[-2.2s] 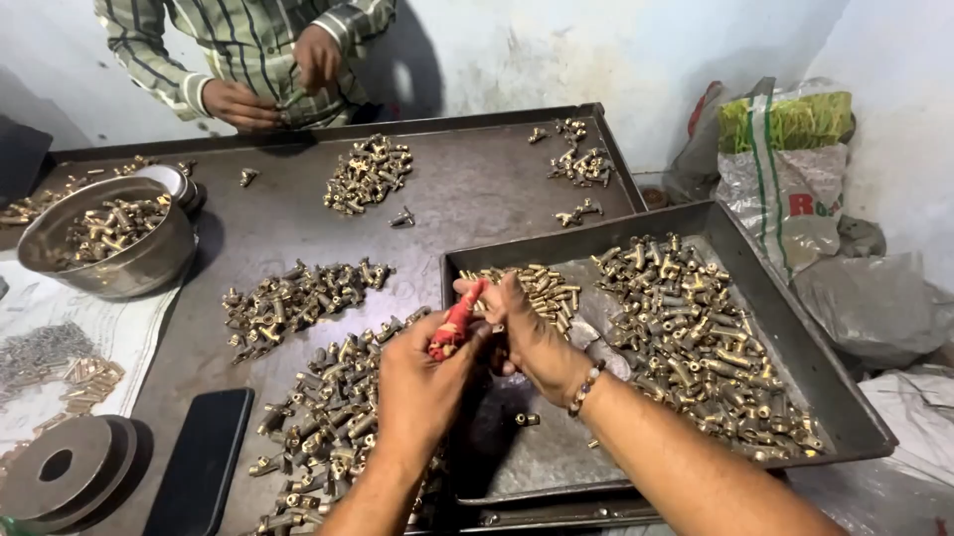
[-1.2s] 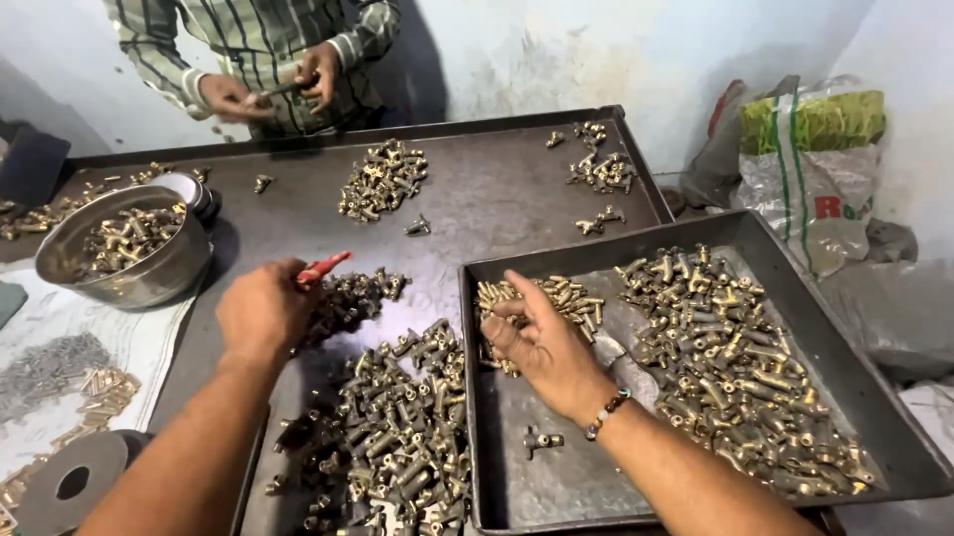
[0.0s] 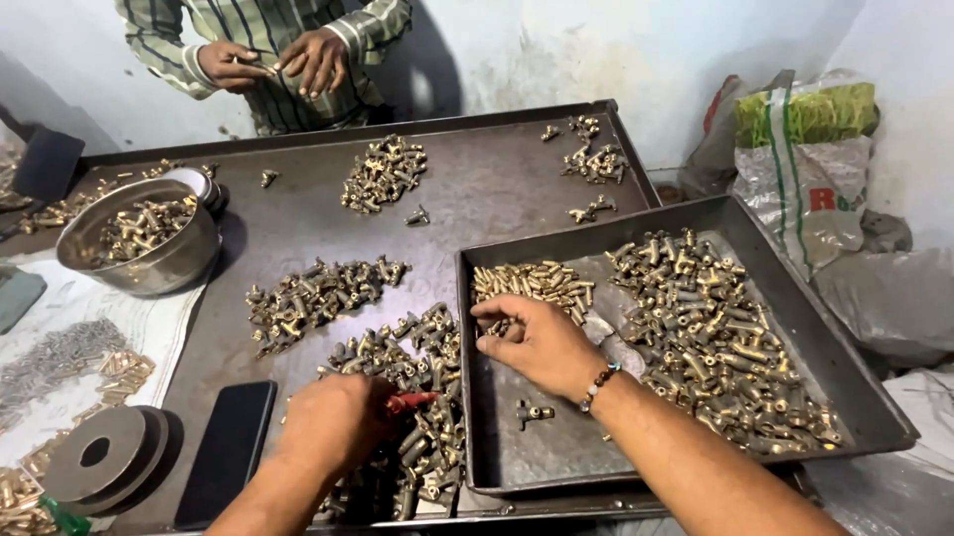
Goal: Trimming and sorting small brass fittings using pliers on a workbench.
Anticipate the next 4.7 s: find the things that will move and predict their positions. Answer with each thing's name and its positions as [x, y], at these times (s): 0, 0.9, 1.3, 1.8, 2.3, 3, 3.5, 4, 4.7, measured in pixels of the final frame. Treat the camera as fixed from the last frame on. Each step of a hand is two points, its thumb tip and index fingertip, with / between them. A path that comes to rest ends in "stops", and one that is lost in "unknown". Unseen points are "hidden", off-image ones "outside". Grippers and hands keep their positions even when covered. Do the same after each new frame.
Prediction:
red cloth-wrapped pointed tool: [407, 402] [461, 314] [439, 329] [400, 369] [434, 349] [450, 354] [422, 325] [456, 351] [313, 269]
brass T-shaped fitting: hidden [490, 360] [482, 356] [453, 388] [464, 337] [471, 338] [476, 339] [490, 338] [323, 276]
left hand: [398, 422]/[391, 396] [476, 348]/[468, 328] [473, 366]/[467, 343] [445, 393]/[432, 390] [455, 353]/[444, 334] [474, 361]/[458, 355] [451, 339]/[443, 340] [470, 364]/[465, 328] [320, 296]/[311, 273]
right hand: [482, 348]/[475, 317] [526, 320]/[530, 316] [521, 351]/[525, 332] [527, 354]/[530, 336] [488, 329]/[490, 335] [482, 317]/[478, 318] [486, 353]/[453, 304] [486, 370]/[455, 284] [494, 333]/[493, 257]

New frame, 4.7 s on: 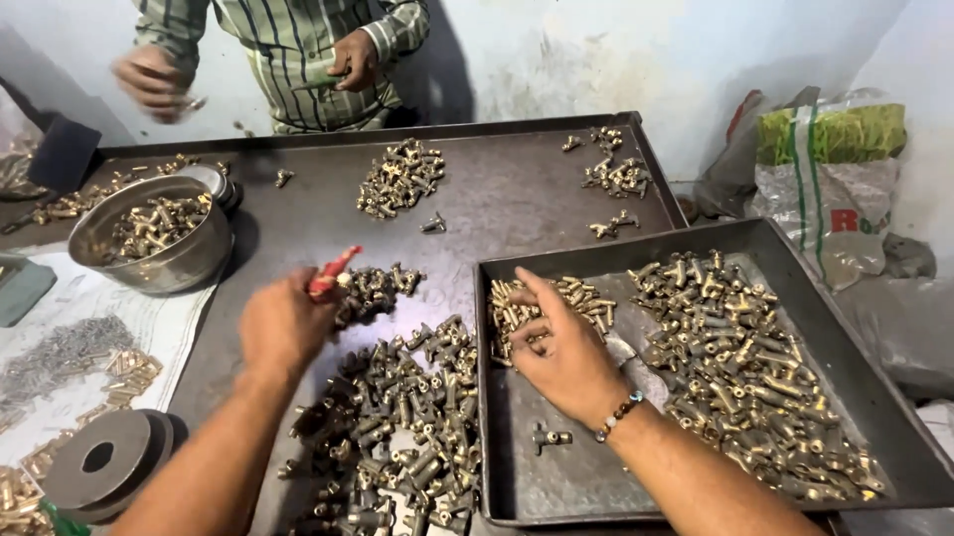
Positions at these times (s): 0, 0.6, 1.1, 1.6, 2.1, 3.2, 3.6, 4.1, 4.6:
red cloth-wrapped pointed tool: [331, 274] [370, 309] [461, 363] [462, 291] [482, 347] [454, 336] [476, 335] [497, 374] [491, 372]
brass T-shaped fitting: hidden hidden hidden [558, 289] hidden [547, 371] [538, 386] [540, 382] [535, 369]
left hand: [337, 302]/[329, 278] [377, 329]/[363, 321] [449, 389]/[436, 376] [497, 301]/[493, 323] [511, 373]/[504, 372] [482, 356]/[479, 379] [491, 359]/[479, 369] [505, 379]/[502, 343] [501, 385]/[495, 368]
right hand: [519, 351]/[521, 271] [516, 353]/[503, 293] [513, 370]/[491, 327] [557, 301]/[544, 284] [543, 370]/[544, 355] [508, 371]/[511, 356] [505, 406]/[511, 389] [524, 341]/[506, 361] [535, 322]/[515, 335]

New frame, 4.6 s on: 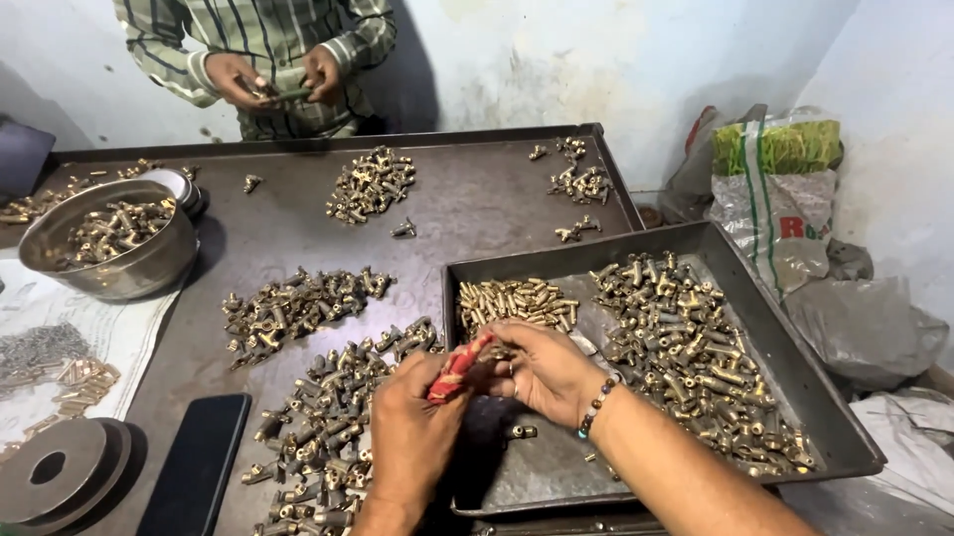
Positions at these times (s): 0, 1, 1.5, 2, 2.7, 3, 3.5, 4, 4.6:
red cloth-wrapped pointed tool: [458, 369] [482, 340] [402, 278] [352, 273] [221, 456] [227, 448] [245, 446] [285, 432] [301, 434]
left hand: [467, 381]/[461, 366] [482, 363]/[471, 332] [393, 296]/[388, 286] [380, 299]/[352, 298] [270, 464]/[247, 438] [269, 452]/[245, 450] [282, 456]/[265, 447] [322, 441]/[310, 433] [333, 445]/[321, 433]
right hand: [500, 323]/[481, 335] [500, 330]/[471, 339] [480, 345]/[492, 288] [477, 354]/[478, 313] [340, 442]/[339, 428] [341, 435]/[331, 423] [376, 349]/[375, 337] [479, 376]/[488, 364] [507, 377]/[511, 363]

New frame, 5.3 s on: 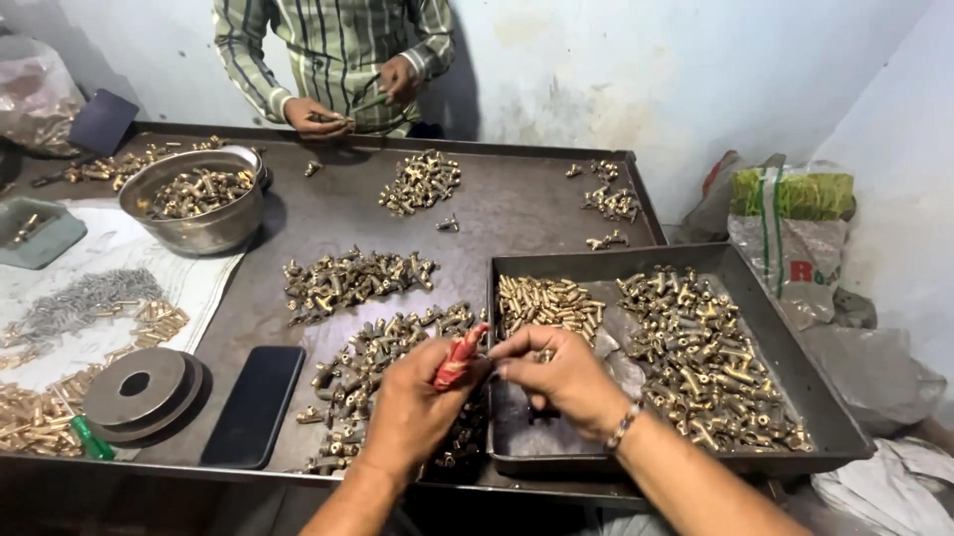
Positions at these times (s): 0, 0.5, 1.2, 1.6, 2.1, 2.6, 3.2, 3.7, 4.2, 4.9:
red cloth-wrapped pointed tool: [459, 357] [432, 361] [460, 372] [473, 381] [398, 266] [377, 231] [410, 300] [393, 304] [438, 319] [477, 353]
left hand: [479, 371]/[467, 361] [441, 388]/[434, 373] [478, 388]/[474, 368] [485, 396]/[479, 368] [397, 284]/[392, 274] [375, 247]/[365, 234] [405, 321]/[393, 306] [404, 324]/[399, 316] [473, 341]/[468, 343] [499, 371]/[494, 374]
right hand: [501, 370]/[495, 362] [510, 381]/[513, 374] [502, 405]/[485, 362] [499, 411]/[479, 345] [483, 390]/[511, 321] [485, 389]/[495, 340] [484, 388]/[487, 360] [478, 387]/[489, 342] [558, 348]/[545, 334] [531, 344]/[534, 335]

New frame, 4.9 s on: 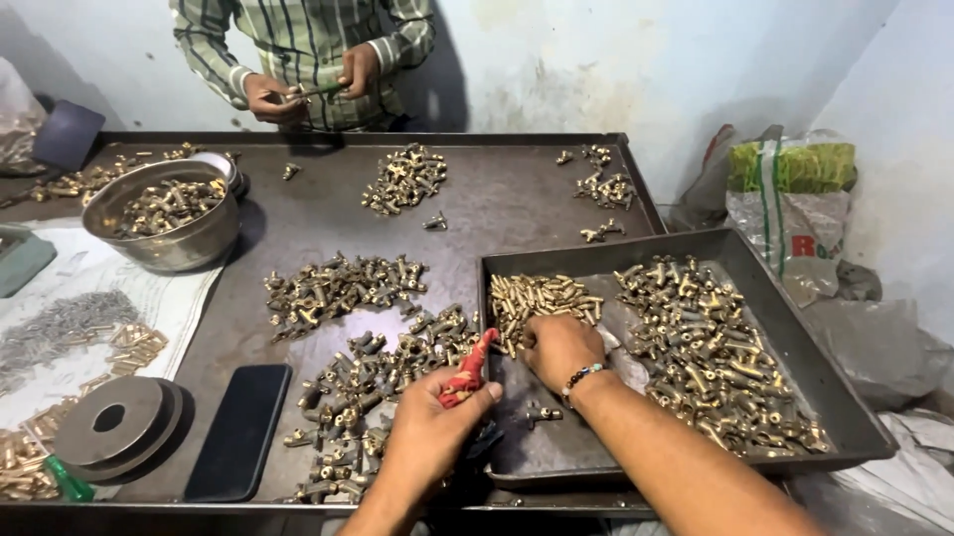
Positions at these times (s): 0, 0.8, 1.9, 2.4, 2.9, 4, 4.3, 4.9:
red cloth-wrapped pointed tool: [468, 372] [459, 347] [519, 416] [474, 369] [387, 256] [375, 277] [414, 319] [428, 354]
brass T-shaped fitting: hidden hidden hidden hidden hidden [420, 337] [503, 348] hidden
left hand: [492, 391]/[487, 394] [485, 370]/[488, 365] [521, 432]/[497, 426] [465, 397]/[470, 357] [372, 263]/[367, 259] [406, 302]/[393, 301] [450, 346]/[441, 347] [458, 383]/[451, 374]
right hand: [527, 354]/[529, 344] [508, 406]/[508, 394] [574, 336]/[511, 348] [559, 321]/[502, 333] [502, 368]/[500, 346] [428, 330]/[431, 326] [510, 329]/[511, 331] [533, 360]/[524, 352]

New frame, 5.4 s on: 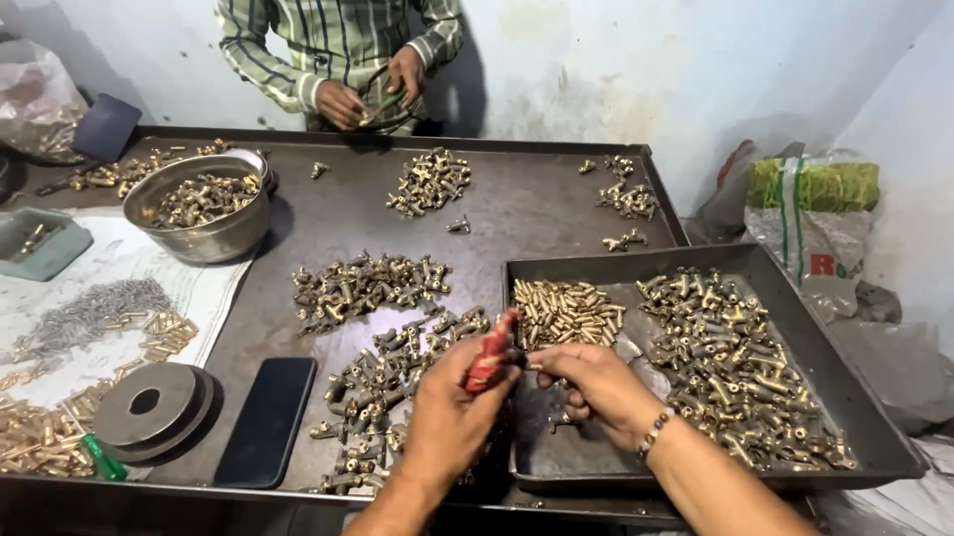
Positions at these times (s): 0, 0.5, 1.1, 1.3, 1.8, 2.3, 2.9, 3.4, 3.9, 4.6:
red cloth-wrapped pointed tool: [490, 354] [478, 360] [507, 395] [495, 384] [507, 395] [431, 254] [435, 303] [425, 350] [437, 317] [457, 342]
small brass pin: [532, 365] [515, 404] hidden hidden hidden hidden hidden hidden hidden hidden
brass T-shaped fitting: hidden [571, 406] [553, 412] [541, 403] [538, 417] hidden hidden hidden hidden hidden
left hand: [511, 374]/[503, 352] [498, 387]/[488, 402] [509, 410]/[507, 374] [510, 403]/[503, 380] [522, 413]/[512, 395] [414, 264]/[416, 256] [427, 318]/[423, 305] [430, 368]/[421, 350] [463, 344]/[463, 333] [477, 372]/[473, 356]
right hand: [548, 363]/[533, 366] [527, 413]/[534, 402] [543, 382]/[520, 376] [565, 337]/[508, 362] [563, 354]/[526, 331] [553, 343]/[557, 317] [486, 390]/[487, 371] [495, 408]/[478, 390] [537, 347]/[532, 342] [555, 354]/[564, 350]

